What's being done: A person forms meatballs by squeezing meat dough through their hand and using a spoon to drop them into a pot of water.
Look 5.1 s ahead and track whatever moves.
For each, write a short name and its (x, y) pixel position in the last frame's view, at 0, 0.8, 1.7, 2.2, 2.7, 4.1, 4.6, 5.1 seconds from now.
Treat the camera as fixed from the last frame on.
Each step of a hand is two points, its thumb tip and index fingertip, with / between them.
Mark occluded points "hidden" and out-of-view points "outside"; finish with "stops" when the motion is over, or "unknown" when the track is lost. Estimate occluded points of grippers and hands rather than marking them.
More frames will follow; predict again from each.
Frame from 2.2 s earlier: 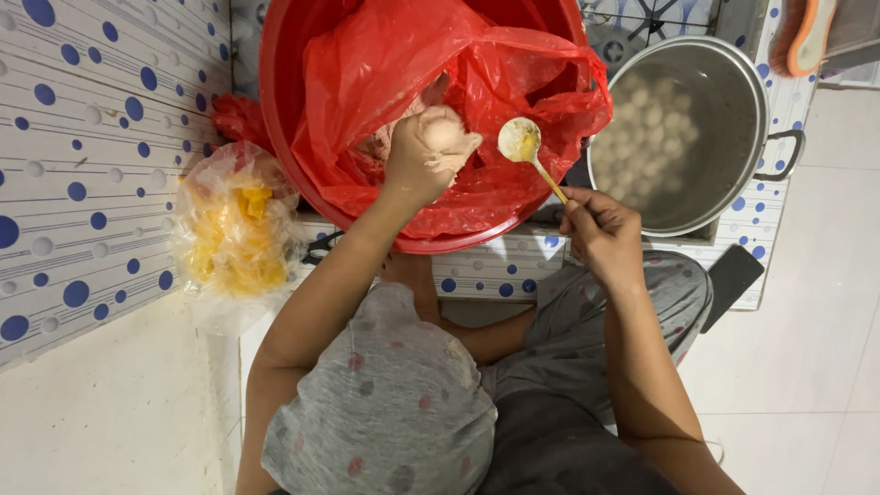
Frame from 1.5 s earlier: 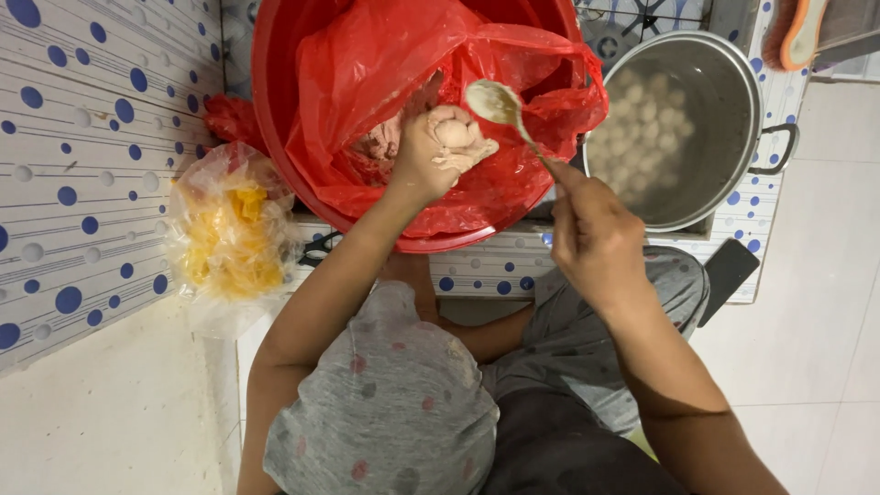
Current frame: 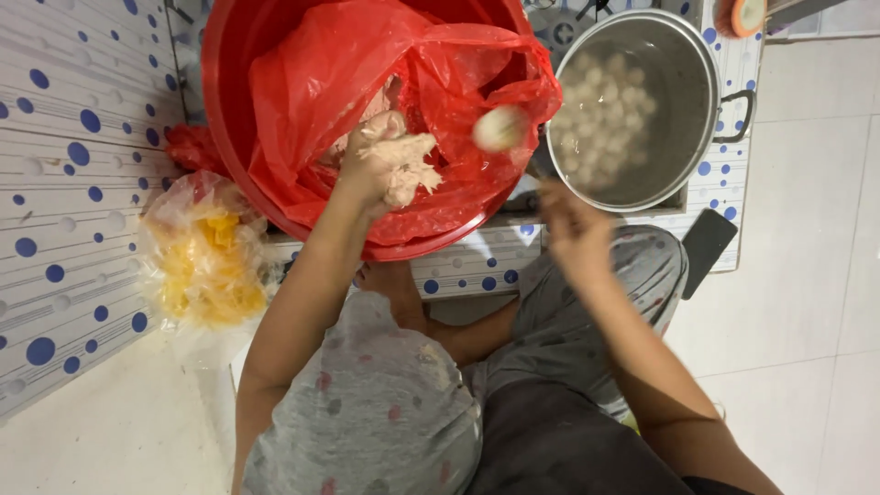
gold metal spoon: (520, 150) (427, 155) (491, 152) (503, 144) (503, 142) (472, 132) (427, 158) (580, 150)
handful of pink meat dough: (399, 161) (370, 159) (382, 154) (393, 155) (380, 154) (391, 143) (405, 160) (399, 157)
pale meatball: hidden hidden hidden hidden hidden (391, 140) (400, 142) (562, 125)
left hand: (422, 129)/(403, 142) (338, 118)/(378, 147) (414, 137)/(393, 142) (406, 149)/(390, 150) (407, 136)/(391, 157) (424, 140)/(412, 126) (420, 150)/(417, 150) (407, 165)/(404, 158)
right hand: (554, 201)/(542, 201) (478, 223)/(459, 200) (523, 198)/(511, 179) (538, 195)/(527, 176) (536, 193)/(530, 173) (522, 190)/(506, 167) (483, 208)/(462, 188) (608, 199)/(601, 186)

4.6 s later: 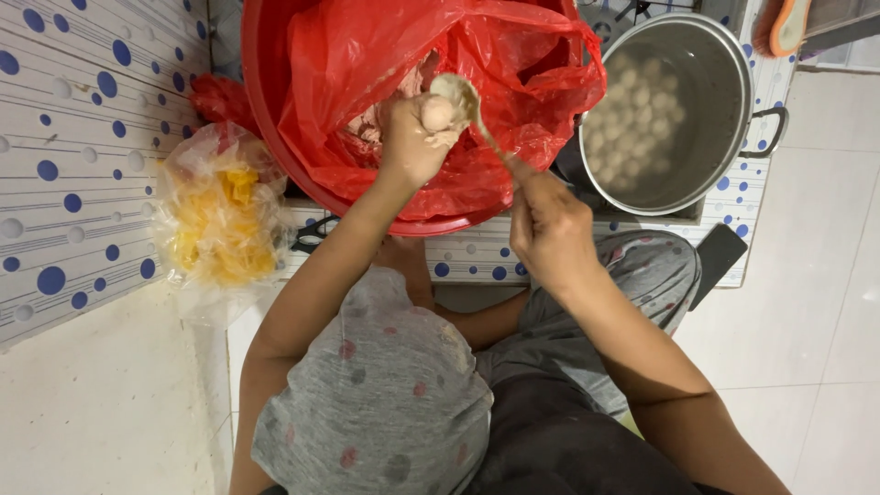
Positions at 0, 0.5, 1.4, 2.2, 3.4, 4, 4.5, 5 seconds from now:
gold metal spoon: (477, 124) (620, 140) (483, 169) (455, 150) (551, 119) (557, 115) (506, 115) (482, 160)
handful of pink meat dough: (440, 132) (431, 130) (463, 126) (410, 137) (429, 142) (429, 138) (445, 136) hidden
pale meatball: (437, 113) (606, 113) hidden hidden hidden hidden hidden hidden
pale meatball: hidden hidden hidden hidden (424, 124) (423, 121) (440, 119) (461, 144)
left hand: (456, 124)/(454, 123) (438, 139)/(436, 132) (474, 132)/(490, 114) (393, 104)/(411, 115) (468, 132)/(434, 136) (466, 129)/(444, 123) (478, 140)/(461, 110) (453, 159)/(451, 152)
right hand: (526, 182)/(509, 158) (643, 193)/(637, 179) (520, 193)/(503, 183) (509, 197)/(490, 177) (577, 168)/(570, 151) (584, 167)/(578, 149) (556, 176)/(543, 150) (523, 197)/(512, 186)

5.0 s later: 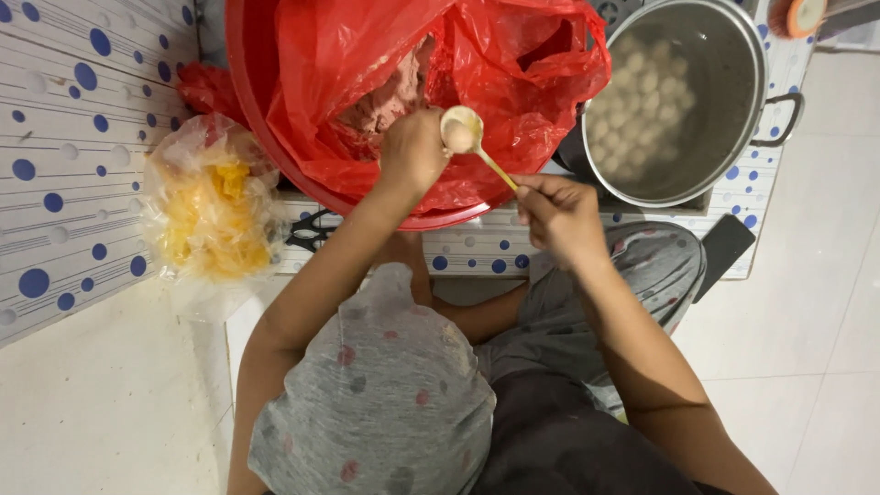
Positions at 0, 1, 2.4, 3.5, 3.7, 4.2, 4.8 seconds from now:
gold metal spoon: (480, 151) (664, 117) (680, 147) (457, 78) (419, 37) (445, 37) (473, 175)
red plastic bag: (429, 88) (411, 93) (399, 93) (407, 83) stops
handful of pink meat dough: hidden hidden hidden (380, 103) (387, 102) (400, 86) (403, 80)
left hand: (452, 148)/(449, 141) (366, 77)/(362, 65) (362, 110)/(359, 92) (371, 83)/(365, 54) (399, 71)/(388, 51) (420, 66)/(416, 52) (432, 54)/(424, 47)
right hand: (523, 191)/(512, 179) (683, 163)/(676, 146) (697, 195)/(695, 177) (497, 115)/(483, 101) (464, 62)/(447, 53) (490, 58)/(474, 51) (517, 201)/(501, 193)

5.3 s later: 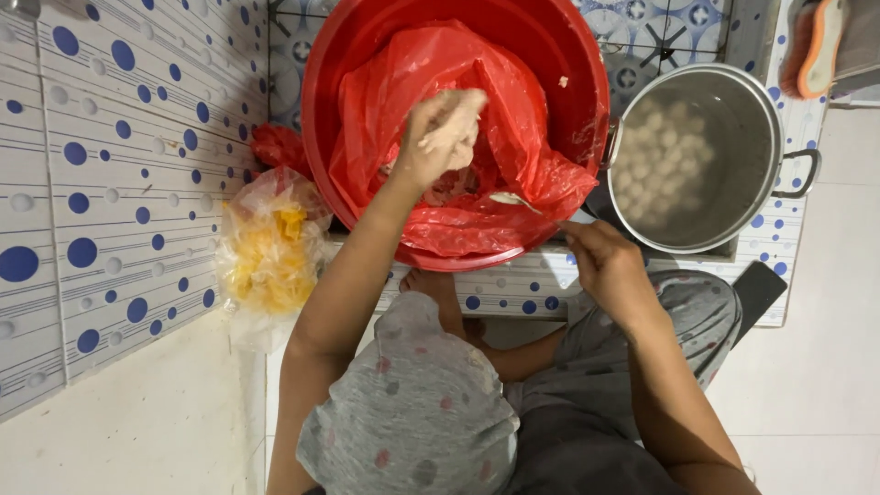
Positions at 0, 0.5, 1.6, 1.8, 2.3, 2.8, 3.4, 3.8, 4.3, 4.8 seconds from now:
gold metal spoon: (525, 205) (549, 196) (532, 140) (517, 152) (582, 181) (677, 154) (630, 184) (537, 178) (558, 164) (562, 164)
handful of pink meat dough: (451, 132) (463, 128) (484, 163) (479, 165) (453, 167) (444, 164) (441, 160) (445, 153) (443, 141) (463, 143)
pale meatball: hidden (462, 104) (478, 146) (468, 146) (563, 158) hidden hidden hidden hidden hidden
left hand: (468, 97)/(470, 120) (494, 109)/(474, 127) (497, 169)/(481, 157) (502, 172)/(485, 164) (454, 181)/(451, 164) (438, 180)/(442, 153) (459, 152)/(461, 150) (458, 135)/(455, 108) (439, 94)/(454, 105) (489, 128)/(471, 131)
right hand: (570, 240)/(555, 224) (599, 237)/(588, 216) (579, 201)/(563, 182) (563, 215)/(546, 193) (624, 230)/(614, 214) (685, 195)/(685, 183) (666, 230)/(660, 215) (580, 217)/(569, 200) (593, 210)/(586, 192) (598, 207)/(590, 191)

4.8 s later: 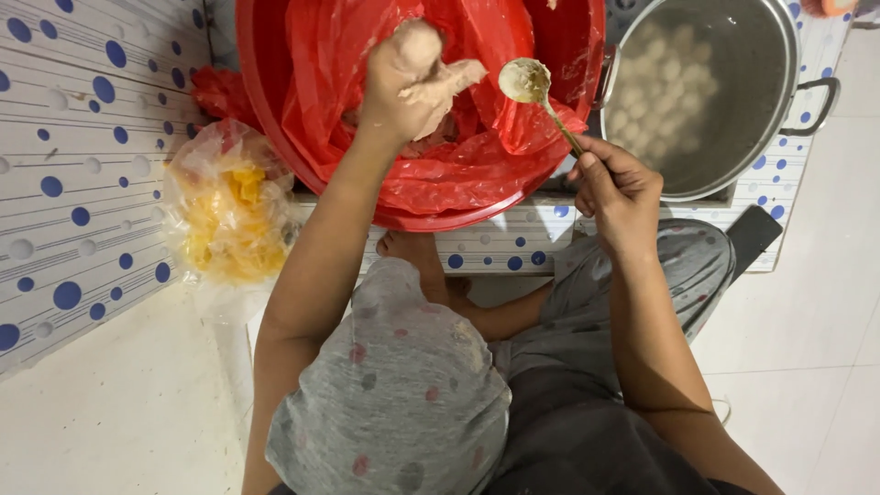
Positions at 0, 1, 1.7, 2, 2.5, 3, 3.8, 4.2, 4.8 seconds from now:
gold metal spoon: (545, 106) (556, 102) (521, 53) (487, 68) (603, 96) (672, 88) (696, 90) (645, 73) (632, 71)
handful of pink meat dough: (429, 83) (443, 78) (453, 85) (453, 95) (423, 103) (410, 101) (405, 102) (420, 89) (437, 98)
pale meatball: (418, 48) (433, 58) (442, 66) (436, 71) (583, 66) hidden hidden hidden hidden
pale meatball: hidden hidden hidden hidden hidden hidden hidden (383, 48) (414, 63)
left hand: (459, 63)/(437, 68) (470, 68)/(462, 49) (487, 85)/(475, 59) (465, 83)/(468, 84) (415, 91)/(421, 94) (419, 116)/(423, 104) (411, 89)/(397, 82) (439, 59)/(414, 45) (454, 75)/(442, 73)
right hand: (585, 156)/(577, 137) (593, 154)/(587, 133) (593, 133)/(570, 101) (563, 147)/(528, 113) (638, 153)/(627, 147) (685, 135)/(681, 120) (720, 139)/(709, 121) (675, 127)/(668, 112) (661, 126)/(654, 109)

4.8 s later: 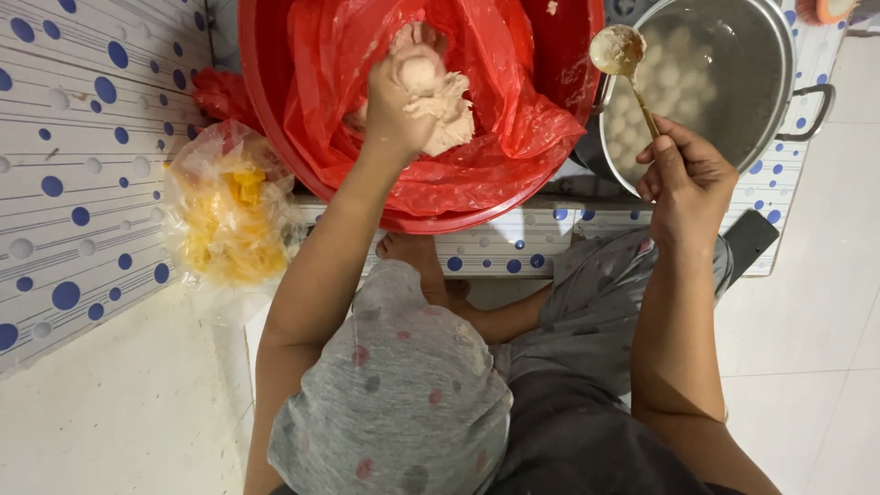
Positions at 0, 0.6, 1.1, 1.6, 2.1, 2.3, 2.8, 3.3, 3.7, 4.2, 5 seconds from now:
gold metal spoon: (631, 81) (630, 80) (628, 79) (625, 78) (609, 66) (585, 64) (490, 83) (601, 114) (675, 89) (644, 142) (761, 251)
handful of pink meat dough: (439, 106) (434, 97) (430, 65) (433, 66) (446, 82) (442, 65) (455, 101) (429, 111) (409, 97) (420, 109) (430, 99)
pale meatball: (417, 71) (420, 70) (424, 59) (423, 53) (443, 57) (441, 60) (443, 79) (579, 85) hidden hidden hidden
left hand: (456, 83)/(444, 82) (461, 79)/(449, 67) (433, 47)/(451, 45) (455, 50)/(465, 64) (485, 73)/(466, 63) (476, 64)/(476, 53) (476, 94)/(477, 91) (428, 110)/(422, 105) (407, 118)/(419, 83) (428, 112)/(428, 100) outside/(387, 100)
right hand: (660, 135)/(653, 119) (658, 134)/(651, 117) (657, 135)/(650, 117) (656, 135)/(649, 117) (649, 131)/(644, 107) (626, 137)/(622, 112) (551, 153)/(535, 127) (635, 163)/(626, 151) (684, 134)/(678, 120) (663, 195)/(660, 178) (758, 307)/(761, 286)

